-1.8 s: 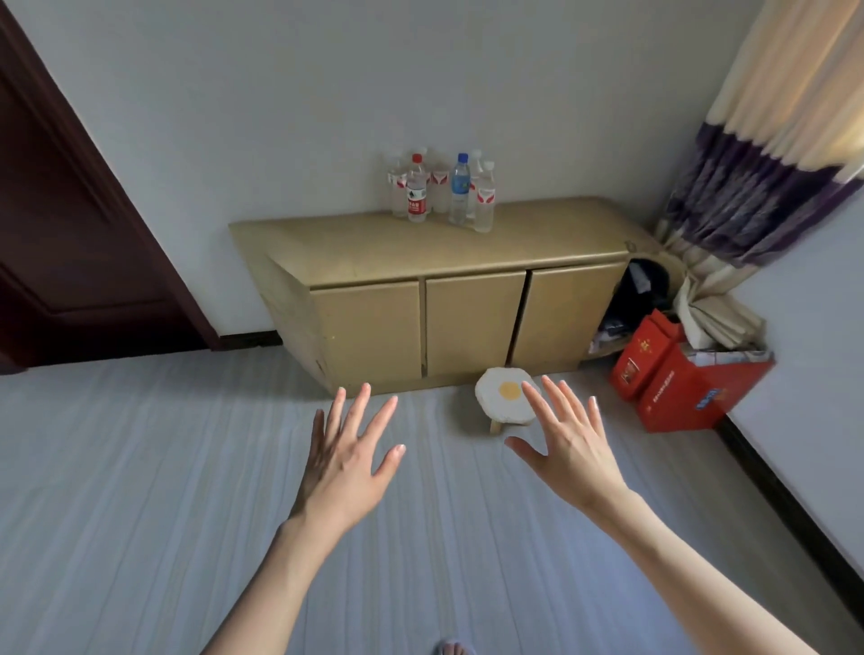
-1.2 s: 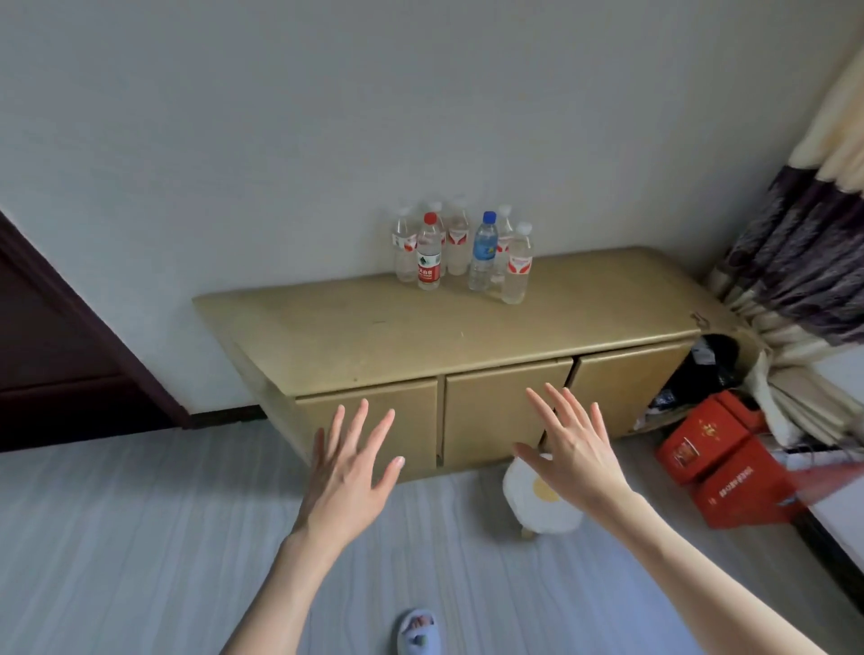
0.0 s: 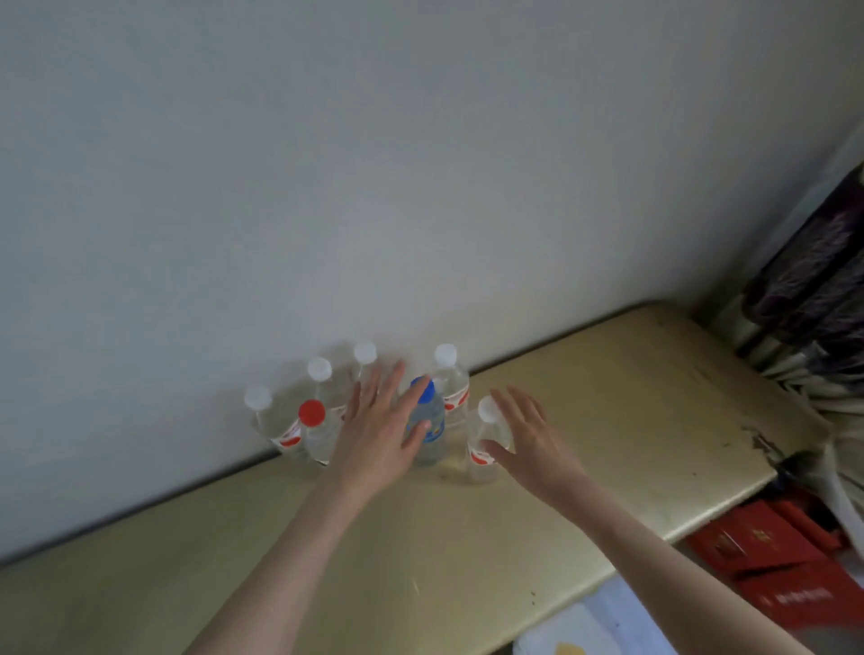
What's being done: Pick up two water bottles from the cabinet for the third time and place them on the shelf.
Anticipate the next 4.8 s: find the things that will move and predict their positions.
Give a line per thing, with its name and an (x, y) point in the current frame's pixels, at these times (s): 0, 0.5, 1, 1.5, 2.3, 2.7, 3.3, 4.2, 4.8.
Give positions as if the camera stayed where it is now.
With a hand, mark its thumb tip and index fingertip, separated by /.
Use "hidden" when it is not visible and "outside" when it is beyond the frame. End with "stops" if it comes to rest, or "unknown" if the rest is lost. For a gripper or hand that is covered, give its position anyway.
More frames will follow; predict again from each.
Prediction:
clear water bottle with white cap and red-white label: (485, 443) (487, 442) (516, 447) (641, 616) hidden hidden hidden hidden hidden
clear water bottle with white cap and red-white label: (451, 388) (456, 389) (484, 383) (523, 515) hidden hidden hidden hidden hidden
left hand: (428, 417)/(424, 372) (453, 368)/(465, 341) (481, 345)/(490, 332) (558, 478)/(578, 460) unknown
right hand: (480, 441)/(493, 388) (485, 423)/(491, 396) (519, 423)/(531, 400) (672, 613)/(693, 595) unknown

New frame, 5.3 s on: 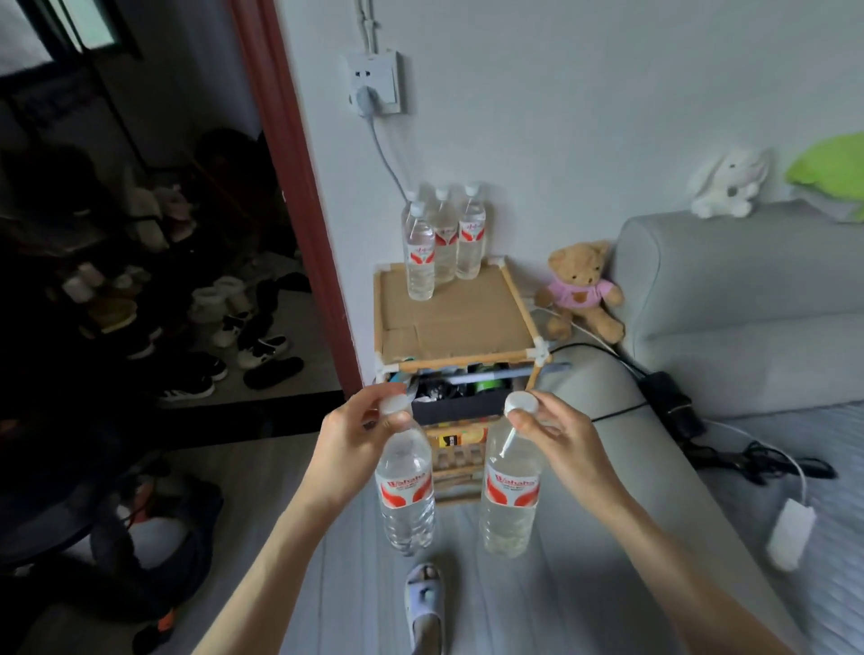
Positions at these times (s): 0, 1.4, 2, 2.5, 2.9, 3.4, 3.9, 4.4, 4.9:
clear water bottle with white cap and red-white label: (512, 479) (494, 234) (492, 235) (493, 235) (490, 236) (480, 229) (479, 235) stops
clear water bottle with white cap and red-white label: (405, 478) (462, 239) (461, 243) (458, 243) stops
left hand: (410, 415)/(413, 389) (467, 213)/(464, 199) (475, 210)/(467, 202) (470, 212)/(468, 202) (462, 214)/(460, 202) (457, 207)/(455, 194) (455, 209)/(455, 195) (454, 204)/(453, 189) (452, 230)/(448, 200)
right hand: (507, 414)/(508, 396) (487, 208)/(486, 197) (491, 215)/(485, 198) (488, 213)/(492, 202) (489, 216)/(484, 204) (475, 204)/(474, 195) (479, 219)/(476, 198) (475, 227)/(474, 208) (477, 229)/(483, 214)

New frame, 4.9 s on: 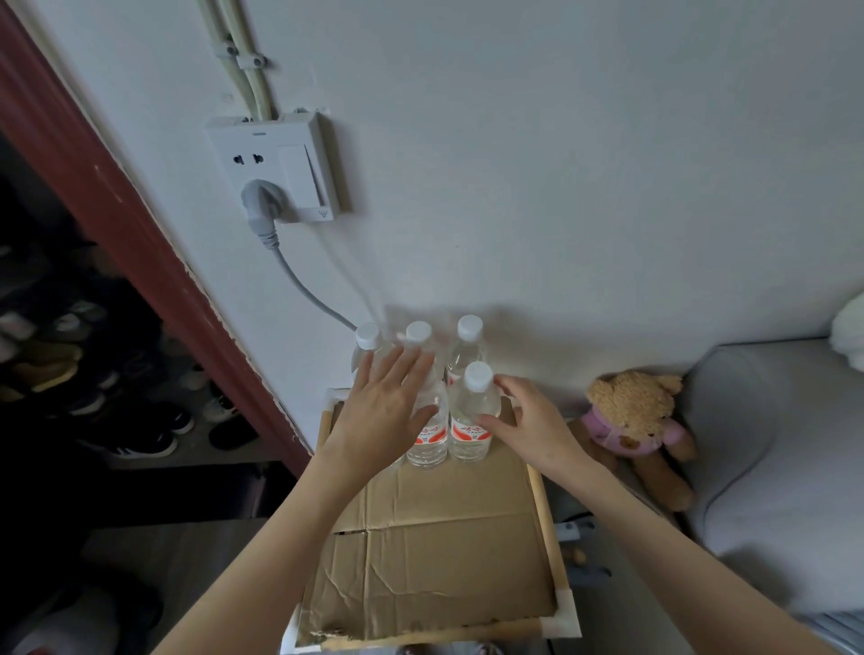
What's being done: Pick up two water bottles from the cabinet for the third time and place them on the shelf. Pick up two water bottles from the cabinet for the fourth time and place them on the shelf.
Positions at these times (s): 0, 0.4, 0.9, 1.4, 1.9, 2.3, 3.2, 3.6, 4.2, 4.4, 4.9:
left hand: (427, 416)/(423, 359) (407, 477)/(392, 414) outside unknown
right hand: (471, 417)/(486, 374) (478, 471)/(493, 387) outside unknown

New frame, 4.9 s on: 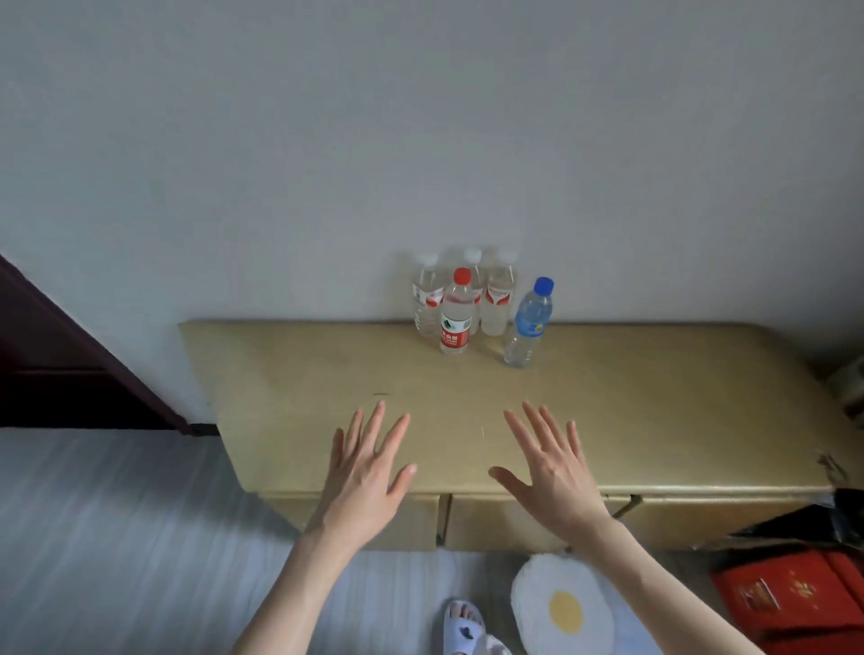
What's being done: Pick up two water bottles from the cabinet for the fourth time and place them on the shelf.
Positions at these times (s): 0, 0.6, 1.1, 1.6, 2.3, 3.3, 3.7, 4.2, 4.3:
clear water bottle with white cap and red-white label: (428, 297) (428, 297) (436, 293) (430, 295) (468, 202) hidden hidden hidden hidden
clear water bottle with white cap and red-white label: (474, 289) (474, 289) (468, 289) (469, 293) (533, 221) hidden hidden hidden hidden
left hand: (412, 464)/(404, 417) (415, 298)/(426, 263) (428, 274)/(437, 253) (428, 259)/(432, 250) (477, 131)/(483, 107) unknown
right hand: (492, 466)/(507, 406) (495, 284)/(486, 264) (468, 256)/(468, 239) (465, 257)/(469, 249) (541, 142)/(558, 122) unknown

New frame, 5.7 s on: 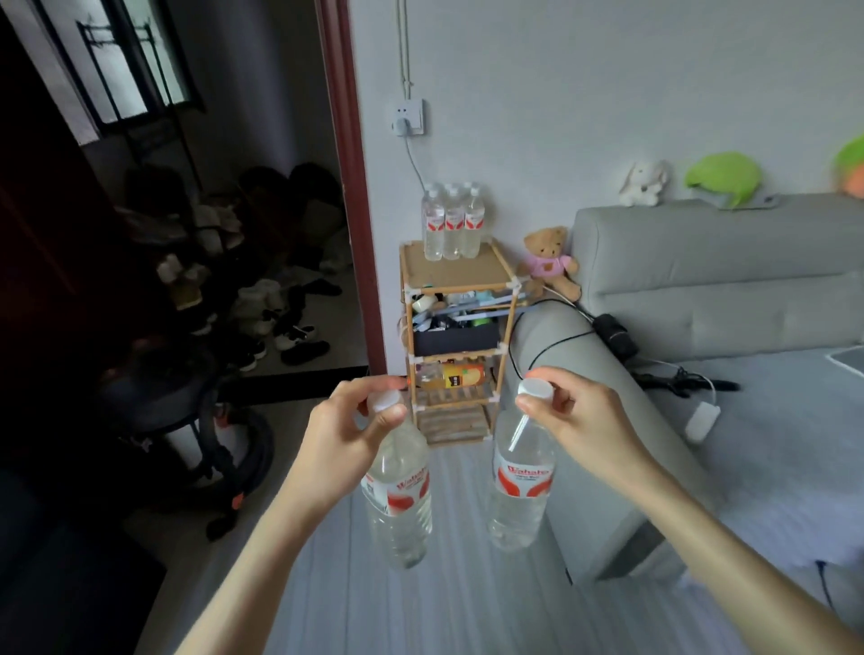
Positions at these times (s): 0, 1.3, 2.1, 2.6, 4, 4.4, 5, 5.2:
clear water bottle with white cap and red-white label: (398, 485) (427, 218) (441, 212) (437, 212) (437, 210) (435, 233) stops
clear water bottle with white cap and red-white label: (522, 469) (461, 214) (460, 200) (457, 202) (457, 207) (460, 234) stops
left hand: (411, 404)/(411, 381) (429, 201)/(434, 191) (442, 199)/(445, 194) (438, 201)/(439, 193) (442, 203)/(435, 197) (443, 237)/(429, 230) (444, 231)/(428, 239) (445, 234)/(428, 237)
right hand: (518, 399)/(519, 391) (457, 201)/(456, 196) (455, 195)/(452, 191) (455, 202)/(455, 196) (454, 216)/(461, 203) (454, 249)/(457, 245) (450, 241)/(458, 231) (450, 242)/(458, 233)

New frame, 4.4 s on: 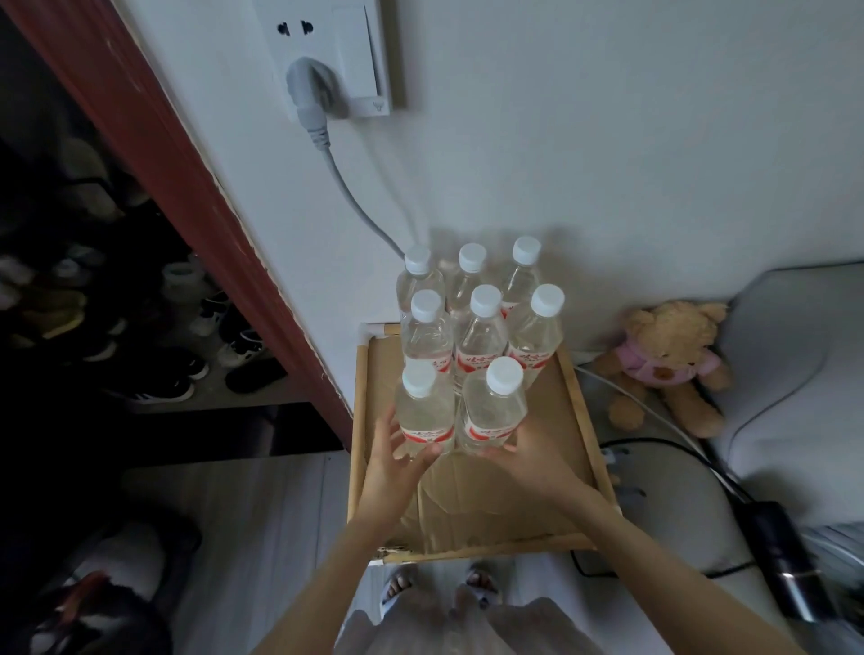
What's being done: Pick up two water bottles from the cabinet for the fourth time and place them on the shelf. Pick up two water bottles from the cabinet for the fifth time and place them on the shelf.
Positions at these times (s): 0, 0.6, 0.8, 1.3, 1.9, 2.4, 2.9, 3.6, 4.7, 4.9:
clear water bottle with white cap and red-white label: (425, 412) (431, 395) (431, 392) (431, 391) (430, 390) (425, 391) (424, 391) (424, 391) (428, 393) (431, 395)
clear water bottle with white cap and red-white label: (493, 408) (489, 389) (489, 387) (488, 386) (489, 387) (488, 390) (491, 398) stops
left hand: (444, 443)/(411, 396) (449, 419)/(410, 398) (451, 418)/(411, 395) (449, 420)/(410, 393) (446, 420)/(407, 388) (449, 425)/(408, 392) (433, 514)/(363, 453) outside (432, 423)/(401, 374) (439, 431)/(400, 373)
right hand: (473, 450)/(482, 412) (465, 421)/(487, 379) (465, 422)/(487, 375) (463, 421)/(492, 374) (471, 429)/(494, 394) (469, 438)/(488, 395) (461, 536)/(455, 460) outside/(341, 628) (423, 371)/(407, 344) (428, 371)/(405, 345)

